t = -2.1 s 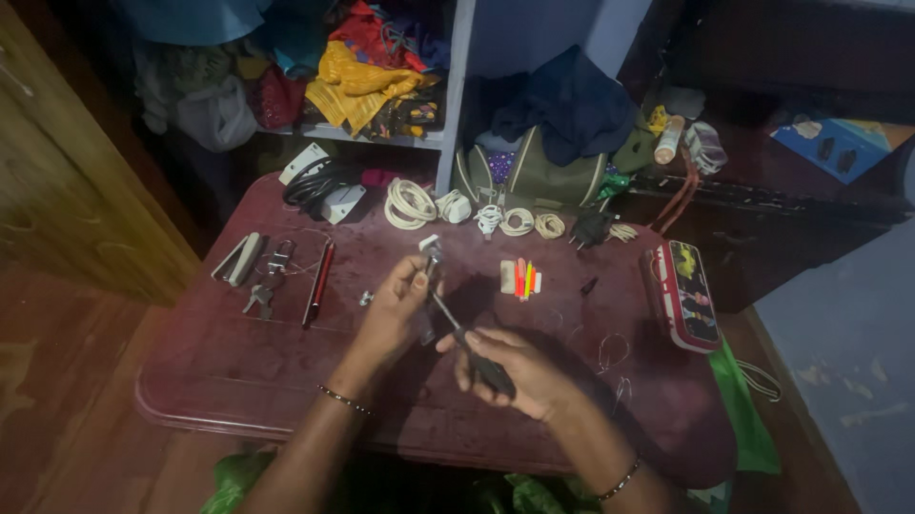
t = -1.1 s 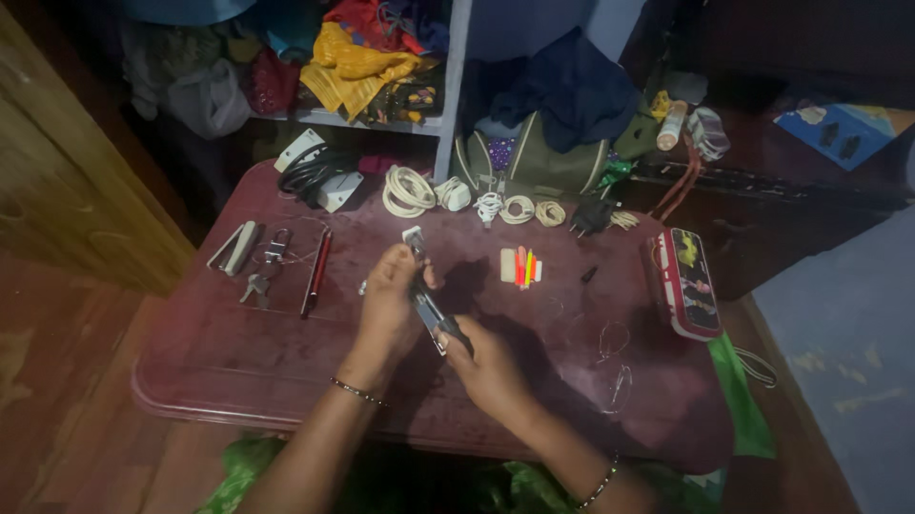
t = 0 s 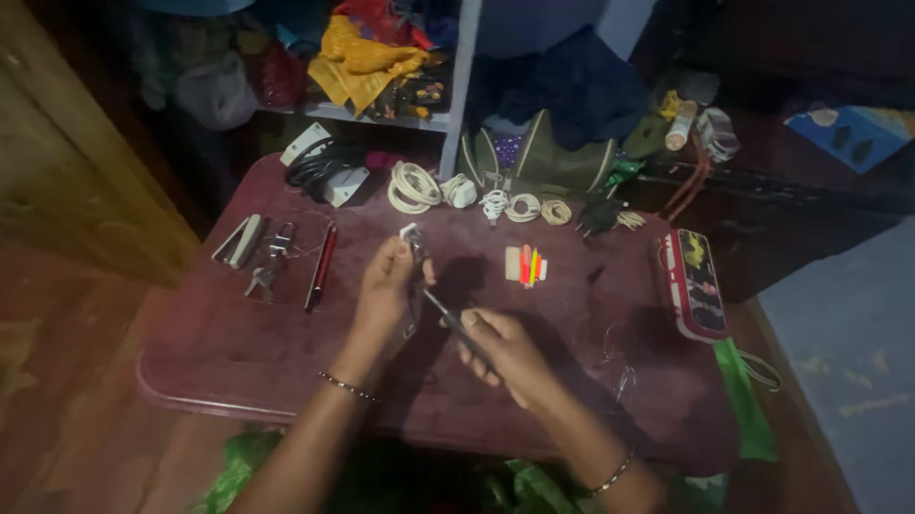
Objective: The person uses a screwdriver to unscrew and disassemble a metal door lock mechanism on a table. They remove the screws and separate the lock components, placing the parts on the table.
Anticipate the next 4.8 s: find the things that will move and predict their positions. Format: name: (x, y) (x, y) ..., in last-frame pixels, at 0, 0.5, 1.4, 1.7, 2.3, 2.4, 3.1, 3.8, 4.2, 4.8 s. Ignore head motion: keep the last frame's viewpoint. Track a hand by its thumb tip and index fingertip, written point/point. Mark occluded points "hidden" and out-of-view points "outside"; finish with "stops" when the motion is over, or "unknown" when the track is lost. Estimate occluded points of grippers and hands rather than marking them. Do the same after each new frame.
black-handled screwdriver: (457, 327) (458, 323) (443, 322) (445, 331) (455, 316) (451, 319) (452, 330) (425, 333) (462, 312) (478, 303)
silver hinged metal mechanism: (415, 277) (418, 269) (405, 289) (403, 286) (403, 283) (398, 287) (407, 272) (383, 284) (420, 260) (427, 259)
left hand: (405, 245)/(419, 254) (391, 242)/(423, 251) (386, 239)/(412, 261) (384, 237)/(406, 256) (376, 237)/(403, 253) (370, 238)/(400, 252) (371, 242)/(410, 257) (328, 224)/(364, 239) (402, 240)/(416, 243) (437, 257)/(439, 251)
right hand: (467, 314)/(450, 324) (456, 339)/(438, 335) (442, 338)/(449, 307) (455, 323)/(439, 338) (457, 330)/(464, 315) (457, 331)/(467, 316) (452, 350)/(441, 345) (432, 357)/(440, 328) (460, 330)/(464, 309) (474, 316)/(492, 303)

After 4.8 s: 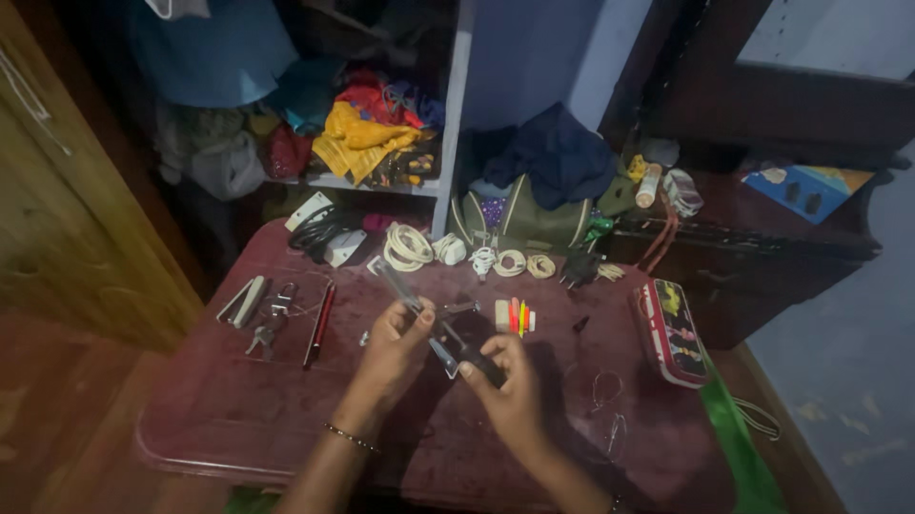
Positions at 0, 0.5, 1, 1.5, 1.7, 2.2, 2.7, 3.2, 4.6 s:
silver hinged metal mechanism: (420, 314) (425, 313) (432, 318) (446, 322) (444, 324) (415, 314) (396, 309) (420, 317) (403, 312)
left hand: (429, 313)/(431, 307) (437, 318)/(439, 313) (446, 322)/(447, 321) (459, 337)/(459, 328) (457, 336)/(457, 325) (418, 306)/(419, 306) (398, 299)/(401, 298) (429, 319)/(426, 311) (406, 308)/(409, 301)
right hand: (466, 367)/(482, 354) (465, 373)/(477, 348) (470, 366)/(473, 347) (491, 347)/(465, 354) (493, 347)/(466, 350) (460, 382)/(474, 353) (463, 378)/(479, 354) (464, 374)/(477, 352) (473, 365)/(472, 336)

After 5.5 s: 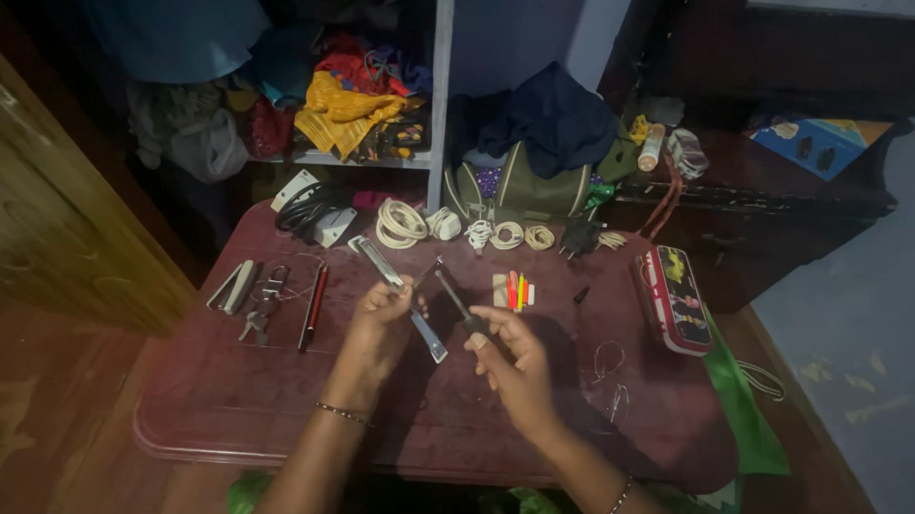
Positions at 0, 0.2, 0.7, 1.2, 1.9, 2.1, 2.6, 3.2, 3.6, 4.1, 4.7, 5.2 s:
black-handled screwdriver: (472, 321) (479, 317) (461, 331) (448, 343) (457, 337) (449, 351) (440, 335) (453, 325) (454, 326) (456, 325) (447, 339) (456, 334)
silver hinged metal mechanism: (403, 296) (400, 294) (381, 301) (383, 310) (430, 322) (418, 313) (340, 294) (377, 306) (375, 306) (385, 307) (385, 305) (393, 303)
left hand: (409, 291)/(412, 284) (411, 291)/(411, 283) (381, 288)/(385, 287) (384, 300)/(389, 294) (440, 328)/(439, 324) (422, 315)/(421, 312) (332, 283)/(335, 280) (374, 300)/(380, 293) (377, 299)/(383, 291) (388, 304)/(387, 296) (386, 296)/(393, 290) (394, 297)/(399, 294)
right hand: (476, 341)/(474, 310) (478, 336)/(483, 304) (465, 348)/(460, 321) (451, 359)/(449, 330) (461, 344)/(463, 328) (460, 338)/(449, 349) (443, 356)/(445, 329) (457, 349)/(462, 317) (457, 349)/(462, 318) (464, 345)/(465, 319) (451, 354)/(451, 333) (459, 350)/(458, 329)

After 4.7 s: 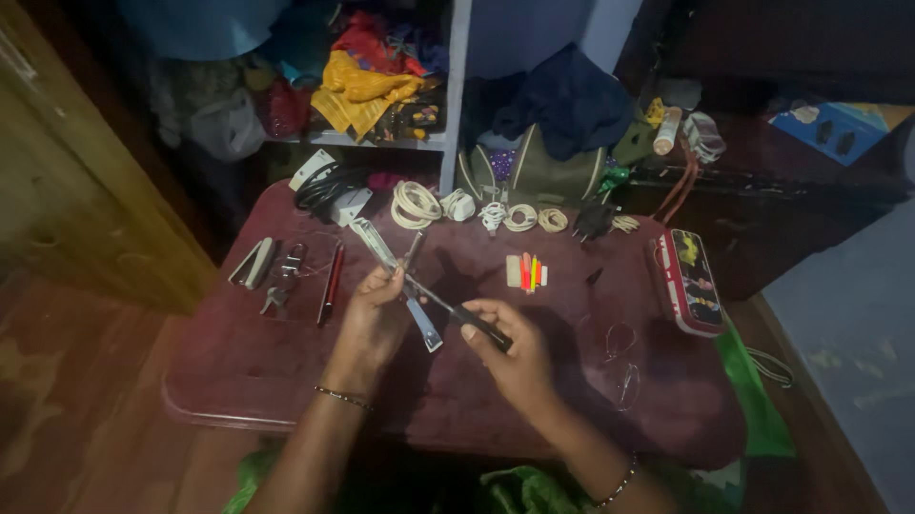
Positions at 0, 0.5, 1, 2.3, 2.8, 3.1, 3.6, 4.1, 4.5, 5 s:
black-handled screwdriver: (462, 314) (470, 309) (468, 305) (489, 288) (461, 315) (449, 331) (450, 326) (449, 330) (453, 333) (460, 323)
silver hinged metal mechanism: (400, 280) (408, 279) (445, 295) (372, 258) (388, 266) (363, 262) (379, 270) (401, 278) (415, 286) (360, 265)
left hand: (401, 271)/(408, 266) (409, 272)/(413, 270) (451, 301)/(450, 293) (373, 246)/(391, 244) (380, 257)/(399, 256) (341, 244)/(365, 248) (371, 261)/(395, 265) (394, 268)/(411, 275) (409, 268)/(426, 282) (342, 239)/(369, 243)
right hand: (465, 329)/(465, 308) (473, 324)/(473, 304) (472, 319)/(471, 306) (494, 305)/(495, 283) (464, 332)/(464, 300) (456, 349)/(452, 319) (458, 344)/(457, 318) (456, 353)/(449, 328) (459, 351)/(458, 325) (465, 338)/(461, 313)

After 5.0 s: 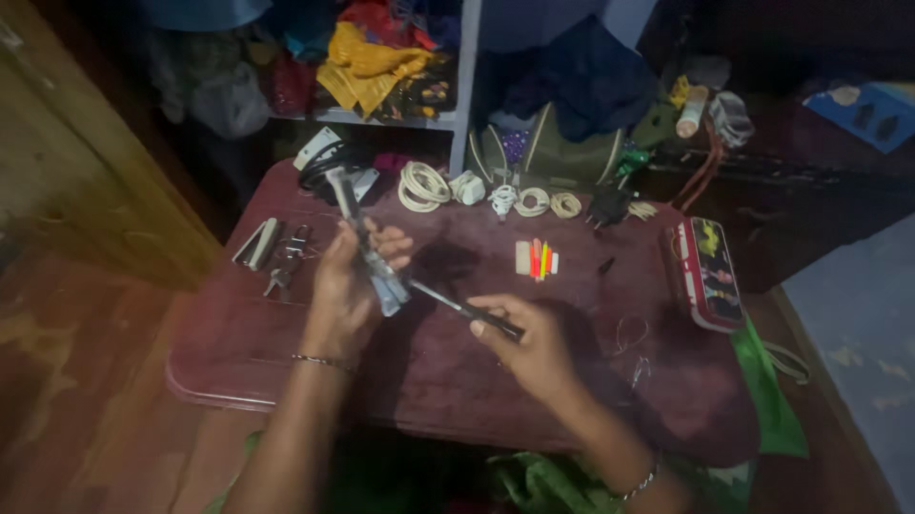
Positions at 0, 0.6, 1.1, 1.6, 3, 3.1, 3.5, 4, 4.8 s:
black-handled screwdriver: (469, 311) (477, 306) (464, 325) (468, 319) (484, 295) (489, 293) (476, 300) (487, 293) (483, 305)
silver hinged metal mechanism: (367, 250) (423, 277) (409, 269) (415, 271) (425, 278) (437, 285) (433, 275) (389, 253) (431, 273)
left hand: (348, 223)/(377, 227) (412, 250)/(441, 266) (390, 239)/(424, 257) (399, 242)/(433, 259) (410, 248)/(436, 273) (427, 258)/(451, 283) (418, 248)/(446, 261) (366, 232)/(388, 241) (413, 248)/(438, 260)
right hand: (474, 327)/(470, 302) (482, 325)/(482, 295) (471, 349)/(468, 320) (475, 340)/(474, 314) (491, 313)/(488, 277) (494, 309)/(493, 272) (485, 325)/(477, 289) (480, 316)/(486, 297) (458, 328)/(476, 314)

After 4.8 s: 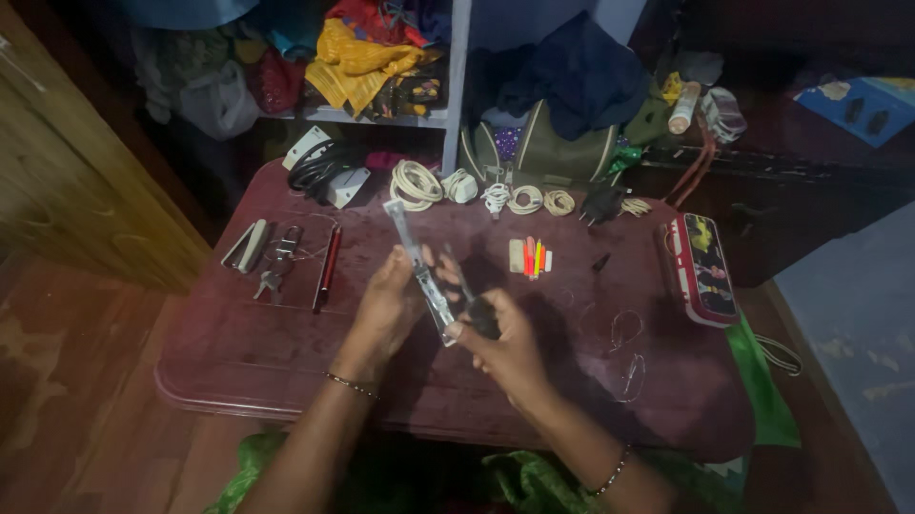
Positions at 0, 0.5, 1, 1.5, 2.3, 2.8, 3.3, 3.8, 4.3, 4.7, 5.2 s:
black-handled screwdriver: (475, 304) (514, 279) (514, 278) (501, 286) (465, 300) (451, 315) (457, 316) (453, 318) (459, 319) stops
silver hinged metal mechanism: (422, 273) (456, 295) (463, 302) (451, 280) (382, 265) (398, 272) (420, 279) (408, 279) (401, 276) (413, 278) (422, 281)
left hand: (403, 248)/(429, 259) (439, 270)/(460, 279) (471, 312)/(473, 301) (452, 284)/(453, 281) (350, 229)/(380, 232) (367, 235)/(398, 241) (411, 247)/(436, 248) (394, 245)/(416, 250) (370, 232)/(401, 246) (396, 241)/(428, 252) (418, 255)/(430, 262)
right hand: (450, 328)/(468, 313) (496, 296)/(499, 282) (501, 290)/(498, 287) (495, 298)/(491, 293) (464, 329)/(465, 283) (459, 337)/(455, 304) (466, 343)/(457, 312) (464, 344)/(455, 312) (467, 340)/(463, 308) (466, 343)/(461, 315) (467, 351)/(462, 323)

